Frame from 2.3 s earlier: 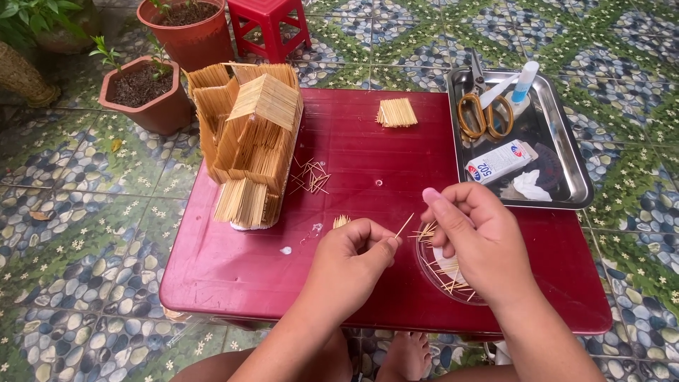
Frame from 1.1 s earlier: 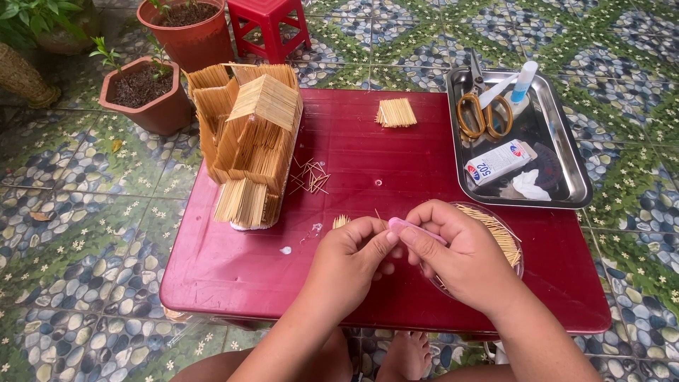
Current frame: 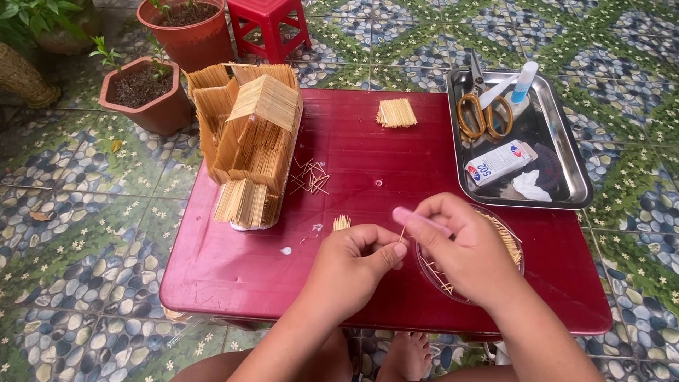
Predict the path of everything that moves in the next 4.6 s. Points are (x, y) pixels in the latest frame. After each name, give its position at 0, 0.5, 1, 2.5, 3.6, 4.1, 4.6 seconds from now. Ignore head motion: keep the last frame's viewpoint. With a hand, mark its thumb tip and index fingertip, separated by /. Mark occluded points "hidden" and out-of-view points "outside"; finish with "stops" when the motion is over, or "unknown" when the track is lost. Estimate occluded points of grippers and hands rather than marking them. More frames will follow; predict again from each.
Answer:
pink nail clipper: (419, 221) (426, 213) (441, 214) (423, 241) stops
right hand: (408, 224)/(410, 228) (422, 214)/(421, 218) (436, 223)/(431, 213) (400, 275)/(396, 210) (401, 276)/(396, 212) stops

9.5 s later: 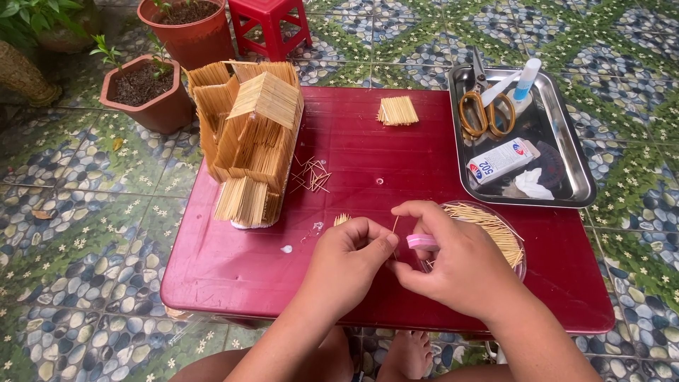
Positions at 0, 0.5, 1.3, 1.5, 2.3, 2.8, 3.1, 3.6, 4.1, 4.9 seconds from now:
pink nail clipper: (422, 242) (428, 243) (436, 247) (434, 247) (437, 241) (484, 229) (479, 239) (480, 222) (476, 217) (421, 224)
left hand: (390, 241)/(394, 247) (388, 240)/(392, 247) (387, 242)/(391, 246) (385, 240)/(390, 246) (312, 202)/(310, 207) (356, 216)/(357, 206) (359, 215)/(365, 208) (366, 220)/(374, 215) (385, 229)/(391, 225) (386, 233)/(390, 232)
right hand: (403, 273)/(399, 216) (404, 267)/(402, 218) (410, 245)/(410, 241) (408, 244)/(408, 243) (412, 241)/(406, 217) (472, 249)/(483, 241) (470, 258)/(481, 250) (460, 233)/(459, 231) (445, 227)/(442, 229) (416, 224)/(407, 237)

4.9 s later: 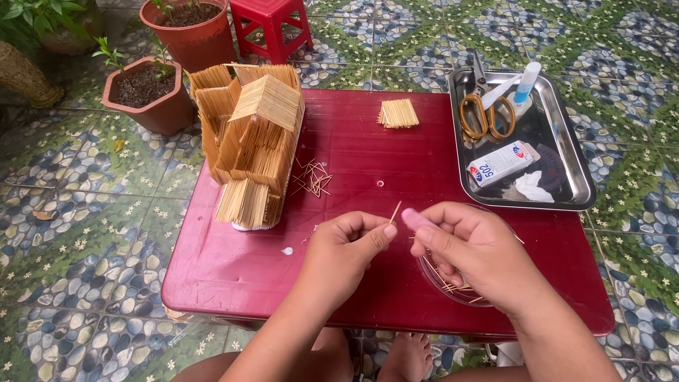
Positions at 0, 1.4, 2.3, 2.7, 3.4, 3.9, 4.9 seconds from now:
pink nail clipper: (422, 224) (430, 215) (435, 213) (433, 215) (418, 237) (416, 237) (425, 227)
wooden toothpick: (390, 222) (396, 234) stops
left hand: (388, 232)/(391, 232) (391, 235)/(399, 247) (395, 247)/(395, 249) (394, 253)/(393, 252) (404, 247)/(397, 245) (403, 246)/(396, 245) (395, 244)/(397, 250)
right hand: (417, 224)/(409, 236) (423, 217)/(417, 224) (429, 216)/(423, 218) (422, 216)/(414, 218) (404, 237)/(402, 249) (400, 241)/(401, 248) (418, 236)/(413, 228)

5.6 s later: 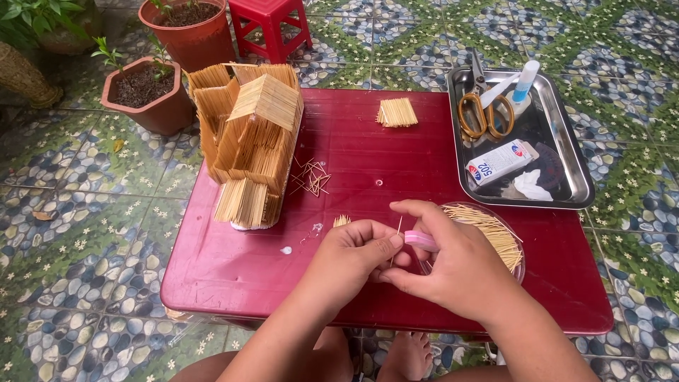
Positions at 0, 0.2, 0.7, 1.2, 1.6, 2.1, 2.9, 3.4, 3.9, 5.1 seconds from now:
pink nail clipper: (421, 240) (422, 241) (420, 242) (421, 243) (421, 244) (419, 244) (422, 241) (428, 242) (432, 244) (463, 228)
left hand: (395, 240)/(401, 245) (396, 238)/(403, 244) (396, 241)/(403, 246) (396, 240)/(403, 247) (399, 246)/(400, 248) (397, 245)/(396, 250) (391, 241)/(392, 245) (389, 238)/(389, 244) (393, 245)/(392, 251) (353, 217)/(366, 206)
right hand: (390, 281)/(395, 210) (391, 279)/(395, 214) (394, 279)/(395, 216) (393, 277)/(397, 216) (396, 280)/(396, 217) (396, 280)/(393, 217) (399, 274)/(401, 218) (405, 263)/(403, 224) (413, 248)/(411, 235) (456, 249)/(463, 227)

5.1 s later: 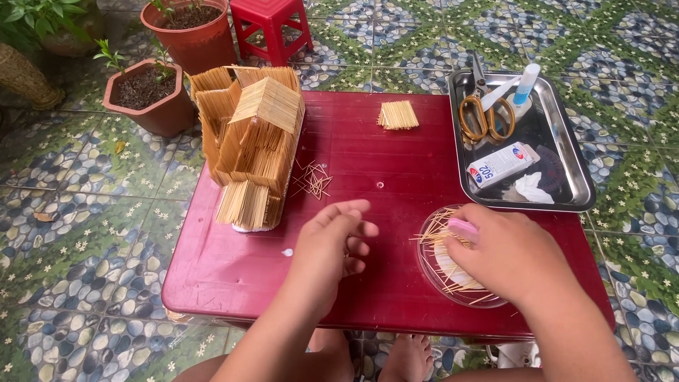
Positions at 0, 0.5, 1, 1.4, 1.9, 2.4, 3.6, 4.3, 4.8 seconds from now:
pink nail clipper: (463, 228) (459, 235) (457, 218) (434, 216) (415, 233) (425, 221) (421, 233) (418, 243) (420, 241)
wooden toothpick: hidden hidden hidden (399, 242) (396, 237) (402, 237) (401, 243) (381, 229) (398, 242)
left hand: (353, 217)/(365, 206) (360, 220)/(375, 214) (402, 245)/(405, 229) (401, 241)/(403, 238) (395, 241)/(393, 243) (398, 250)/(396, 246) (398, 244)/(399, 252) (384, 232)/(384, 235) (404, 256)/(398, 246)
right hand: (456, 248)/(463, 226) (459, 243)/(458, 234) (423, 226)/(417, 218) (432, 219)/(415, 210) (414, 235)/(405, 236) (422, 220)/(411, 225) (408, 238)/(407, 241) (406, 249)/(393, 250) (406, 248)/(403, 251)

